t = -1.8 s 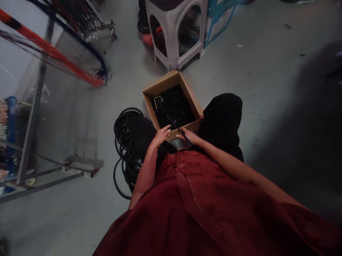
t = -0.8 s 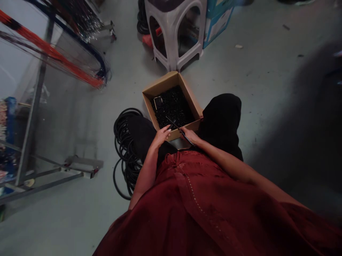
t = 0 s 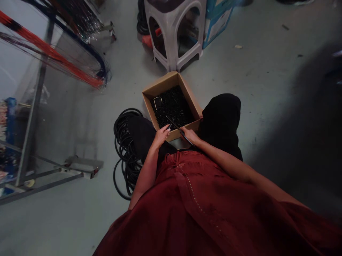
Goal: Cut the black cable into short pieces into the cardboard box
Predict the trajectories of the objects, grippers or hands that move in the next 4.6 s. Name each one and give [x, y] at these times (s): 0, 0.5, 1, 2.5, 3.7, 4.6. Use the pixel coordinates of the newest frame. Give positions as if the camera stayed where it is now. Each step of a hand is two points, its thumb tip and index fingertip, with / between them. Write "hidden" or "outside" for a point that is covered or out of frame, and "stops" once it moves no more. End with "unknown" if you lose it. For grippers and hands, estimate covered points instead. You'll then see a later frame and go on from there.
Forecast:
large black-handled scissors: [179, 129] [180, 129] [184, 126] [187, 124] [178, 130] [179, 131]
right hand: [182, 136]/[180, 133] [182, 134]/[180, 132] [180, 129]/[182, 131] [181, 126]/[183, 126] [176, 137]/[176, 132] [179, 136]/[177, 133]

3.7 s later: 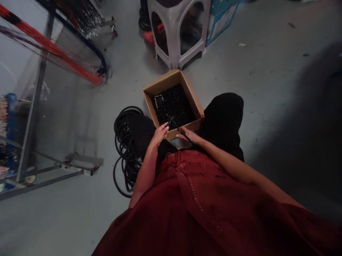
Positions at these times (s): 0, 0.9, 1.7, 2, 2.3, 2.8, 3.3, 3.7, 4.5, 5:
large black-handled scissors: [179, 129] [180, 130] [180, 129] [180, 129] [180, 129] [183, 126] [185, 125] [187, 123] [199, 92] [198, 78]
long coiled black cable: [126, 149] [126, 149] [126, 149] [126, 149] [126, 149] [126, 149] [126, 149] [126, 150] [121, 151] [120, 152]
left hand: [169, 127]/[169, 122] [173, 130]/[174, 127] [172, 130]/[173, 128] [171, 130]/[173, 128] [171, 129]/[173, 128] [172, 128]/[173, 128] [175, 133]/[176, 129] [179, 137]/[182, 134] [151, 146]/[152, 138] [99, 173]/[98, 171]
right hand: [177, 136]/[177, 131] [180, 135]/[179, 132] [183, 135]/[180, 131] [183, 135]/[180, 132] [183, 135]/[180, 132] [183, 132]/[182, 131] [180, 128]/[182, 129] [182, 130]/[184, 125] [188, 103]/[192, 95] [188, 90]/[192, 81]

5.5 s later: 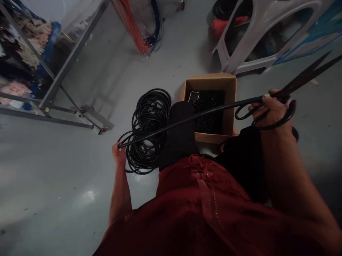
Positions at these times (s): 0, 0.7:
large black-handled scissors: [283, 94] [244, 105]
left hand: [124, 145]/[122, 143] [134, 136]/[134, 133]
right hand: [261, 101]/[274, 92] [228, 115]/[234, 106]

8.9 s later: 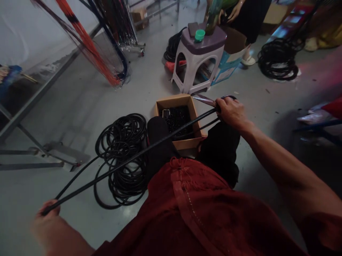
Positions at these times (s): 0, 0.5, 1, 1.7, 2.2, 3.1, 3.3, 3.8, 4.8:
large black-handled scissors: [215, 104] [222, 99] [179, 123] [184, 122] [174, 134] [176, 109] [179, 104] [177, 103] [191, 91]
long coiled black cable: [124, 160] [122, 160] [123, 159] [125, 153] [119, 156] [123, 116] [129, 109] [137, 106] [136, 104]
right hand: [217, 110]/[217, 102] [223, 108]/[223, 100] [186, 127]/[181, 121] [186, 129]/[183, 121] [181, 135]/[175, 131] [180, 115]/[177, 109] [183, 110]/[180, 105] [180, 108]/[178, 104] [188, 93]/[188, 89]

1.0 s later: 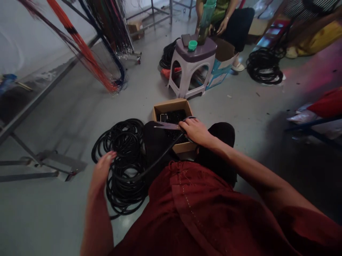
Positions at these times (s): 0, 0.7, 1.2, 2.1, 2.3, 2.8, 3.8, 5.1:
large black-handled scissors: [177, 127] [182, 125] [173, 137] [174, 113] [176, 109] [175, 108] [187, 96] [181, 105]
long coiled black cable: [123, 164] [125, 158] [119, 161] [122, 121] [128, 114] [136, 111] [135, 109] [138, 109]
left hand: [122, 153]/[125, 149] [129, 179]/[131, 178] [128, 186]/[133, 182] [148, 125]/[151, 124] [162, 125]/[165, 126] [159, 109]/[161, 110] [181, 110]/[181, 110] [169, 97]/[170, 97]
right hand: [184, 130]/[180, 125] [185, 132]/[181, 124] [179, 138]/[174, 135] [178, 118]/[175, 113] [181, 114]/[177, 109] [178, 112]/[175, 108] [185, 98]/[185, 94] [178, 107]/[178, 107]

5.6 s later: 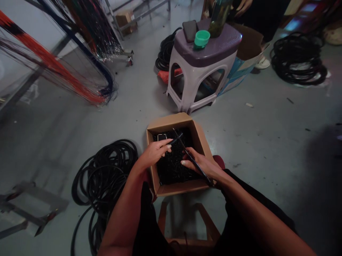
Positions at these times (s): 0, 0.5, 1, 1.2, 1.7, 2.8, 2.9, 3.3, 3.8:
large black-handled scissors: [188, 154] [185, 152] [188, 152] [188, 152] [189, 152] [189, 162] [189, 162] [194, 154] [193, 155]
left hand: [169, 146]/[174, 141] [171, 147]/[173, 142] [167, 148]/[170, 145] [167, 148]/[170, 146] [168, 148]/[170, 145] [166, 155]/[167, 159] [166, 155]/[166, 159] [169, 141]/[171, 137] [170, 141]/[172, 136]
right hand: [182, 161]/[182, 155] [183, 160]/[182, 157] [188, 158]/[186, 155] [188, 159]/[186, 155] [190, 158]/[187, 156] [192, 169]/[190, 168] [192, 169]/[191, 169] [190, 157]/[192, 162] [186, 162]/[186, 154]

